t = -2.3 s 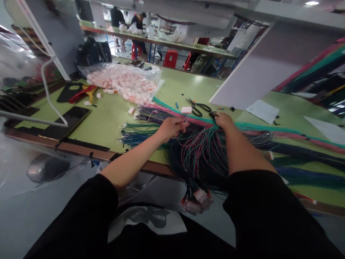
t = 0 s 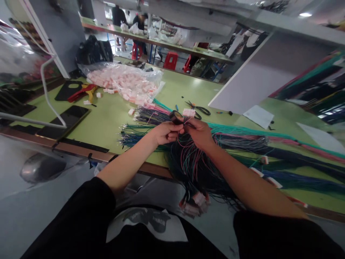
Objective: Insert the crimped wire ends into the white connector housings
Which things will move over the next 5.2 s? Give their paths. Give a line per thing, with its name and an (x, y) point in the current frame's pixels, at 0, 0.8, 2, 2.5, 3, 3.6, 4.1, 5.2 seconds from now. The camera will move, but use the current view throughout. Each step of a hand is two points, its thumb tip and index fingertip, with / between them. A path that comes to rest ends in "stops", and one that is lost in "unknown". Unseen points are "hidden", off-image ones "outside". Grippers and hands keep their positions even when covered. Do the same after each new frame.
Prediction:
white connector housing with wires: (189, 113) (195, 120) (177, 110) (221, 170) (206, 193) (181, 191) stops
white connector housing: (132, 112) (132, 112) (132, 112) (132, 112) (132, 112) (131, 109) (133, 114) (136, 138)
black tape roll: (176, 117) hidden (188, 123) (209, 116) (206, 117) stops
blue crimped wire: hidden hidden hidden hidden hidden (150, 142) (142, 147) (143, 143)
left hand: (184, 127)/(180, 127) (188, 131)/(185, 127) (176, 118)/(172, 124) (204, 164)/(201, 165) (195, 179)/(198, 175) (132, 110)/(128, 110) (132, 120)/(136, 111) (137, 143)/(140, 134)
right hand: (182, 125)/(178, 123) (187, 123)/(190, 126) (182, 132)/(175, 133) (206, 116)/(211, 112) (152, 146)/(147, 145) (154, 146)/(154, 148) (147, 153)/(142, 152) (147, 142)/(148, 147)

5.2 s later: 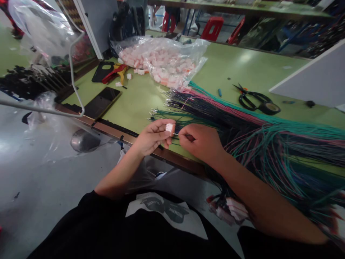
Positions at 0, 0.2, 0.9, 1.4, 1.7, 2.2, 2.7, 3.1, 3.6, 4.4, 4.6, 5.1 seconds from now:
white connector housing: (169, 128) (170, 129) (170, 129) (164, 139) (166, 145) (164, 136) (164, 133) (165, 133) (167, 134) (167, 147) (167, 147) (166, 136)
blue crimped wire: (177, 135) (177, 134) (174, 133) (174, 140) (175, 144) hidden hidden hidden hidden hidden hidden hidden
green crimped wire: hidden hidden hidden hidden (192, 125) (180, 129) (173, 137) (172, 138) (172, 137) (177, 153) (177, 152) hidden
left hand: (172, 133)/(174, 123) (174, 134)/(175, 125) (175, 134)/(173, 125) (165, 145)/(170, 136) (167, 150)/(171, 142) (169, 142)/(169, 132) (166, 139)/(168, 130) (169, 139)/(168, 130) (173, 139)/(169, 131) (168, 154)/(173, 147) (170, 153)/(173, 146) (170, 142)/(171, 133)
right hand: (182, 134)/(182, 140) (180, 136)/(181, 141) (176, 134)/(176, 140) (190, 132)/(190, 134) (192, 128)/(188, 129) (188, 133)/(182, 130) (179, 139)/(177, 143) (177, 139)/(177, 144) (178, 139)/(177, 144) (193, 125)/(190, 124) (193, 124)/(189, 125) (191, 120)/(190, 118)

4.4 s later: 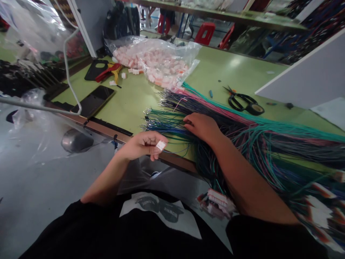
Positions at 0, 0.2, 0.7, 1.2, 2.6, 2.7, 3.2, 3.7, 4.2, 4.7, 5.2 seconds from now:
white connector housing: (161, 145) (161, 145) (159, 135) (158, 132) (159, 133) (159, 133) (160, 139) (161, 141) (160, 135) (158, 133) (157, 132)
green crimped wire: hidden (182, 121) (180, 115) (168, 132) (166, 136) (165, 137) (169, 142) hidden hidden hidden hidden
dark crimped wire: hidden hidden hidden hidden hidden hidden hidden (192, 117) (171, 124) (156, 139) (167, 134)
left hand: (162, 151)/(166, 145) (163, 150)/(166, 144) (164, 140)/(164, 132) (162, 138)/(162, 129) (164, 138)/(161, 130) (164, 139)/(162, 130) (165, 145)/(165, 136) (165, 147)/(165, 139) (164, 140)/(164, 132) (163, 139)/(161, 131) (162, 138)/(161, 129)
right hand: (186, 124)/(183, 123) (186, 123)/(183, 124) (184, 119)/(183, 116) (174, 135)/(167, 130) (172, 136)/(171, 143) (170, 137)/(171, 144) (184, 120)/(182, 123) (195, 117)/(193, 121) (174, 126)/(169, 125) (168, 135)/(161, 137) (174, 133)/(171, 138)

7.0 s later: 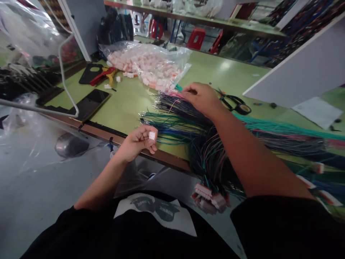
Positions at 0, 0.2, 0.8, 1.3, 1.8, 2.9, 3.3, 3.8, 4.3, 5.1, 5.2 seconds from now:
white connector housing: (152, 136) (153, 136) (152, 135) (151, 132) (151, 132) (154, 134) (155, 134) (150, 132) (145, 129) stops
dark crimped wire: hidden (185, 112) (192, 113) (203, 118) (160, 131) (161, 136) (160, 135) (159, 135) hidden hidden hidden
left hand: (156, 141)/(155, 134) (157, 141)/(156, 134) (157, 140)/(156, 133) (156, 138)/(155, 130) (156, 138)/(155, 130) (159, 139)/(158, 133) (160, 139)/(158, 131) (155, 136)/(152, 130) (151, 132)/(147, 125) stops
right hand: (180, 95)/(178, 97) (189, 114)/(186, 116) (197, 113)/(194, 116) (210, 117)/(211, 122) (163, 134)/(159, 135) (167, 138)/(167, 142) (165, 136)/(163, 140) (188, 115)/(185, 117) (209, 110)/(205, 111) (192, 111)/(190, 113) (190, 109)/(187, 111)

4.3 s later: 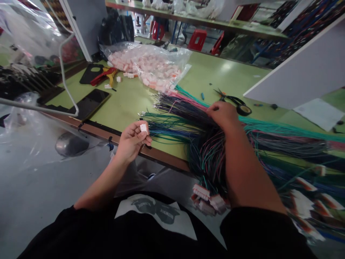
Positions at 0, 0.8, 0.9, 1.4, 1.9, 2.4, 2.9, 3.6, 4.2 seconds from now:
white connector housing: (143, 128) (145, 128) (145, 128) (145, 128) (146, 129) (147, 129) (150, 130) (152, 132) (152, 134)
gray crimped wire: hidden (189, 108) (187, 106) (198, 99) (175, 114) (181, 115) (158, 131) (158, 133) (157, 135)
left hand: (150, 132)/(146, 125) (150, 133)/(148, 125) (151, 133)/(148, 125) (151, 133)/(149, 125) (152, 133)/(150, 126) (153, 134)/(151, 126) (154, 135)/(153, 127) (157, 135)/(155, 128) (159, 138)/(158, 131)
right hand: (209, 111)/(205, 112) (192, 111)/(189, 113) (190, 109)/(187, 111) (199, 103)/(196, 102) (180, 118)/(174, 116) (186, 116)/(183, 121) (164, 132)/(162, 136) stops

